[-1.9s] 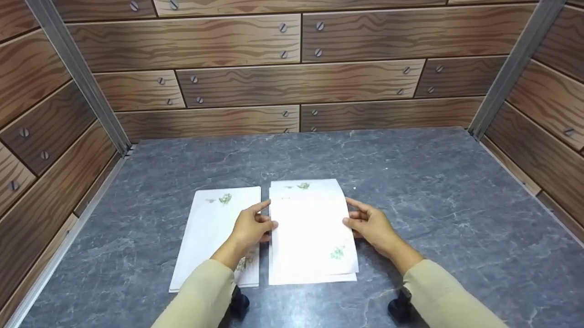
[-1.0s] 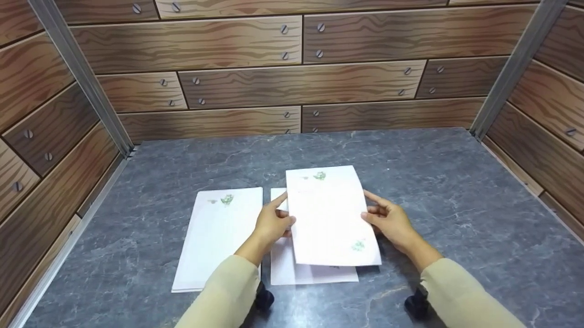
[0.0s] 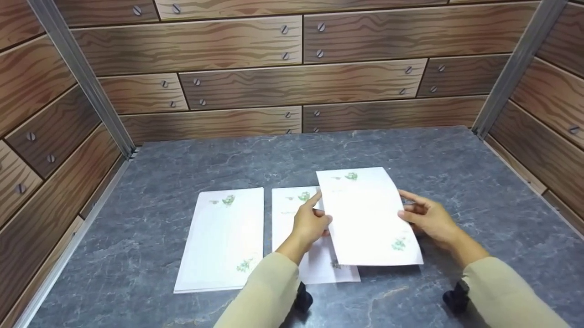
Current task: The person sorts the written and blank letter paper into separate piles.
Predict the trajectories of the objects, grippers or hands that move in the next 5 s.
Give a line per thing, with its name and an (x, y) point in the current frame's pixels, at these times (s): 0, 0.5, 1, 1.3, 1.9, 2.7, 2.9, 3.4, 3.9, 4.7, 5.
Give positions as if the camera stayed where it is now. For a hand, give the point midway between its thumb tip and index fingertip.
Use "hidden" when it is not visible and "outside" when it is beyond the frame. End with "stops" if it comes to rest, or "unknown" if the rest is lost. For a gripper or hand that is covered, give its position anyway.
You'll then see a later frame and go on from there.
written floral letter sheet: (365, 215) (382, 221) (391, 224) (396, 227) stops
left hand: (333, 207) (348, 211) (356, 212) (361, 214) (362, 218) (361, 219) (360, 219) (365, 208) (361, 199) (331, 198) (322, 196)
right hand: (403, 205) (417, 210) (426, 213) (429, 215) (432, 217) (440, 213) (442, 212) (452, 203) (454, 194) (423, 188) (409, 189)

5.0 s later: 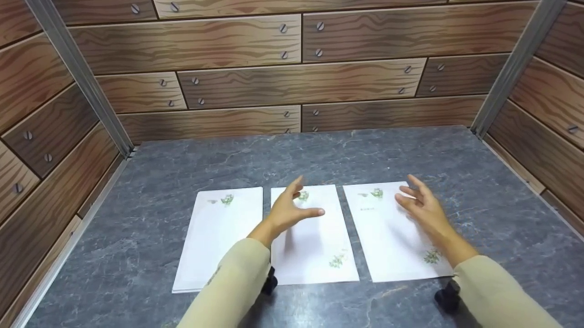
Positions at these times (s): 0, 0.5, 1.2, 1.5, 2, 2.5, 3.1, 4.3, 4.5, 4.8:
left hand: (321, 196) (304, 198) (289, 208) (287, 215) (290, 227) (291, 237) (291, 240) (290, 239) (290, 237) (287, 230)
right hand: (408, 189) (388, 192) (366, 199) (360, 204) (350, 216) (346, 230) (345, 236) (345, 233) (347, 230) (350, 225)

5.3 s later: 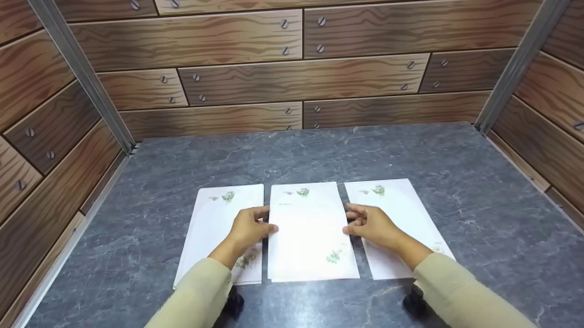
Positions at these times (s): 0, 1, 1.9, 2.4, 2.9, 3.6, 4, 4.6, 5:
written floral letter sheet: (309, 229) (312, 225) (326, 214) (347, 216) (368, 219) (386, 224) (394, 227) (398, 227) (399, 227)
left hand: (284, 220) (282, 216) (297, 207) (317, 209) (335, 211) (351, 215) (358, 216) stops
right hand: (352, 219) (351, 211) (367, 205) (386, 205) (405, 207) (421, 209) (426, 211) (430, 214) (433, 215)

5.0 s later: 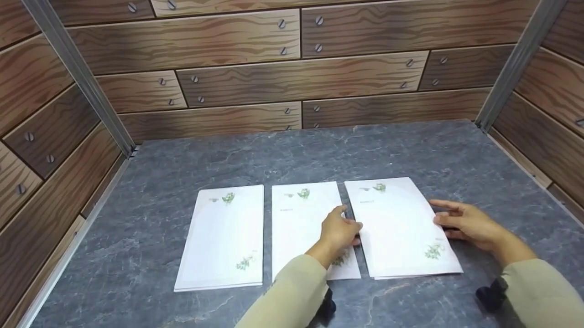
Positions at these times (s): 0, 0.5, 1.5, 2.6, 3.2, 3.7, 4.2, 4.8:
left hand: (359, 217) (359, 217) (358, 206) (312, 195) (292, 198) (285, 205) (289, 219) (293, 234)
right hand: (434, 213) (438, 213) (435, 193) (398, 184) (379, 188) (366, 195) (354, 208) (348, 225)

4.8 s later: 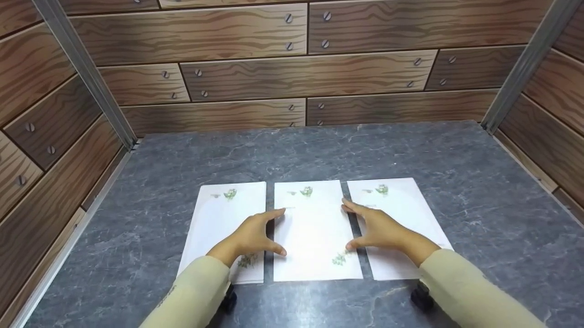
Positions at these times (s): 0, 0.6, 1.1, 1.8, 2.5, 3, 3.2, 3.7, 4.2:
written floral letter sheet: (314, 229) (314, 229) (314, 229) (314, 229) (314, 229) (314, 229) (315, 229) (316, 220) (322, 215)
left hand: (295, 232) (295, 237) (295, 238) (294, 235) (287, 221) (284, 217) (285, 218) (286, 212) (291, 207)
right hand: (350, 225) (349, 230) (348, 231) (349, 228) (354, 219) (354, 216) (354, 214) (356, 208) (362, 203)

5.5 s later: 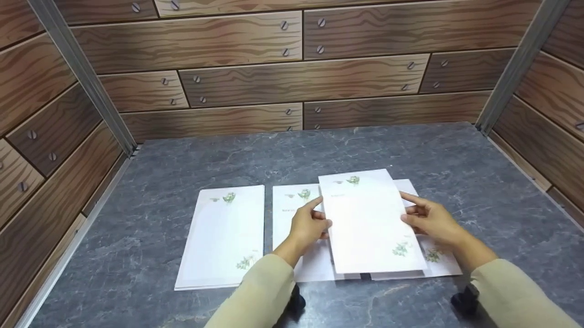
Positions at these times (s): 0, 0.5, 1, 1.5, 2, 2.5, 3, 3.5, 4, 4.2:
written floral letter sheet: (369, 220) (383, 223) (394, 228) (398, 229) stops
left hand: (334, 212) (347, 215) (357, 218) (360, 219) (359, 218) (361, 219) (361, 213) (350, 194) (329, 190) (318, 190)
right hand: (406, 208) (419, 210) (428, 212) (431, 214) (434, 213) (437, 214) (437, 205) (433, 188) (416, 182) (409, 181)

